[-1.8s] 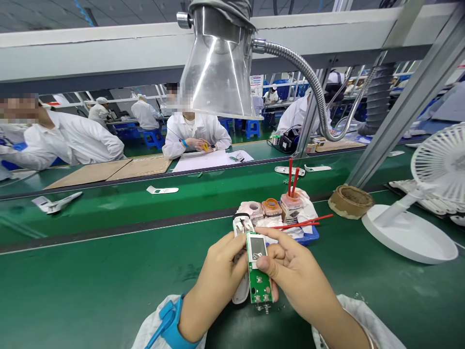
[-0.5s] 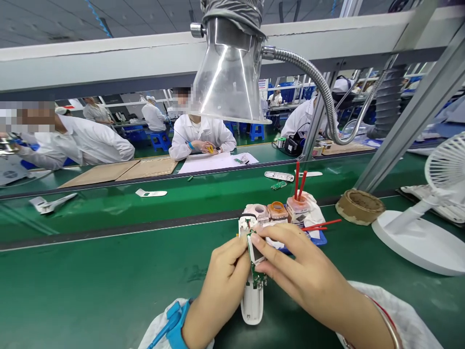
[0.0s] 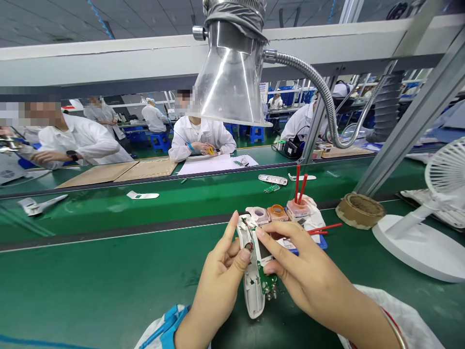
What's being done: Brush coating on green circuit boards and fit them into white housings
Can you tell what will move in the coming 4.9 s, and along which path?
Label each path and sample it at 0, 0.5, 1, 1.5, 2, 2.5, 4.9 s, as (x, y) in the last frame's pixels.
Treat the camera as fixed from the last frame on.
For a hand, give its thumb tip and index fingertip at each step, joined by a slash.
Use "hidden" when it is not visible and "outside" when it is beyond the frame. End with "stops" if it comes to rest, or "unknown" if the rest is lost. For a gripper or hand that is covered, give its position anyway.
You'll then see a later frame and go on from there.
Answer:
white housing with green circuit board: (252, 268) (255, 261) (256, 260) (251, 256) (251, 271) (252, 273) (253, 177)
left hand: (247, 246)/(232, 214) (254, 252)/(238, 211) (253, 250)/(234, 212) (250, 248)/(237, 214) (251, 246)/(241, 215) (247, 249)/(240, 219) (254, 180)/(252, 178)
right hand: (276, 255)/(255, 236) (274, 254)/(253, 238) (272, 254)/(251, 236) (261, 258)/(252, 238) (259, 265)/(256, 241) (258, 263)/(255, 238) unknown

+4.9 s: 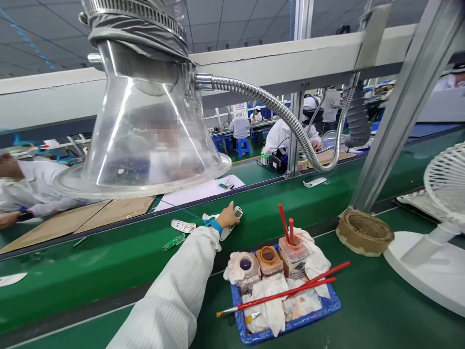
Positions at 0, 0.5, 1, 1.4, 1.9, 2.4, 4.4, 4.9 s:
white housing with green circuit board: (231, 221) (136, 261) stops
white housing with green circuit board: (183, 227) (180, 233) (166, 278) outside outside outside (169, 270) (225, 233)
red-handled paintbrush: (278, 297) (278, 297) (278, 297) (278, 297) (309, 342) outside hidden hidden
left hand: (240, 210)/(238, 206) (189, 218)/(189, 218) unknown

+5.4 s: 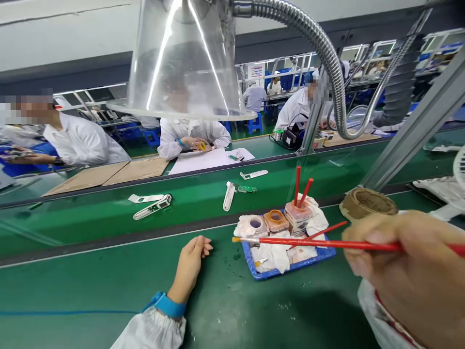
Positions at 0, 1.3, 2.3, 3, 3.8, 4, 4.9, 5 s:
red-handled paintbrush: (341, 245) (293, 297) (291, 293) (291, 293) (293, 296) (298, 294) (289, 296) (288, 295)
left hand: (205, 235)/(210, 242) (201, 248)/(205, 241) (205, 244)/(206, 241) (200, 234)/(205, 231) (203, 244)/(208, 238) (201, 248)/(207, 240) (205, 246)/(207, 241) (205, 245)/(208, 240)
right hand: (387, 229)/(375, 247) (308, 255)/(311, 279) (305, 254)/(309, 273) (304, 252)/(308, 271) (305, 255)/(308, 274) (304, 254)/(307, 272) (301, 253)/(304, 269) (301, 253)/(304, 267)

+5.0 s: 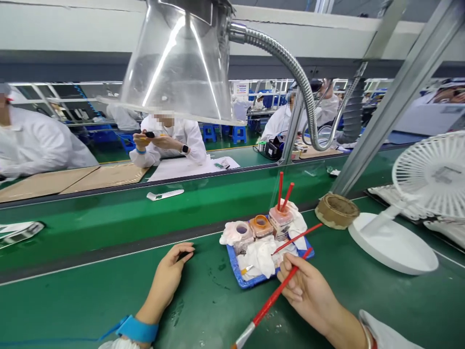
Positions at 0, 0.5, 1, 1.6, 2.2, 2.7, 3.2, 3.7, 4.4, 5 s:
red-handled paintbrush: (275, 298) (267, 296) (260, 287) (283, 270) (287, 266) (289, 261) (289, 262) stops
left hand: (188, 256)/(191, 250) (188, 256)/(191, 250) (191, 255)/(192, 249) (190, 247)/(192, 246) stops
right hand: (285, 254)/(288, 267) (283, 255)/(285, 271) (283, 253)/(282, 267) (294, 247)/(298, 256) (295, 244)/(301, 252) stops

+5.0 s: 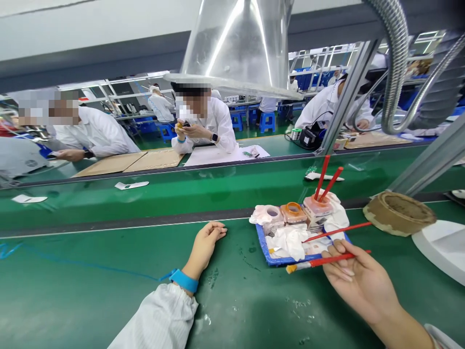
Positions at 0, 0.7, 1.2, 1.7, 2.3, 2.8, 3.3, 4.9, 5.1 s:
white housing with green circuit board: (323, 177) (323, 177) (323, 177) (323, 177) (323, 177) (323, 177) (259, 163) hidden hidden
red-handled paintbrush: (328, 260) (329, 259) (329, 260) (329, 260) (326, 260) (337, 263) (333, 260) hidden hidden
left hand: (222, 225)/(223, 225) (221, 222)/(224, 228) (219, 224)/(219, 235) (220, 223)/(222, 233) (232, 196)/(235, 202) (280, 185)/(279, 184) (254, 177)/(252, 174) (253, 248)/(256, 225) (256, 250)/(259, 230)

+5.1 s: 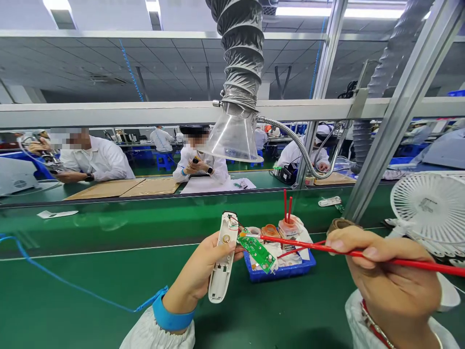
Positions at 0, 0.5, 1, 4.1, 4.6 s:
white housing with green circuit board: (224, 258) (227, 255) (224, 243) (222, 244) hidden
red-handled paintbrush: (356, 254) (354, 266) (352, 253) (340, 244) (306, 249)
left hand: (238, 241)/(241, 233) (239, 241)/(242, 233) (230, 234)/(232, 227) (211, 249)/(213, 232) (209, 254)/(217, 234)
right hand: (348, 255)/(368, 259) (353, 267)/(365, 273) (352, 260)/(366, 263) (327, 246)/(330, 244) (288, 248)/(288, 247)

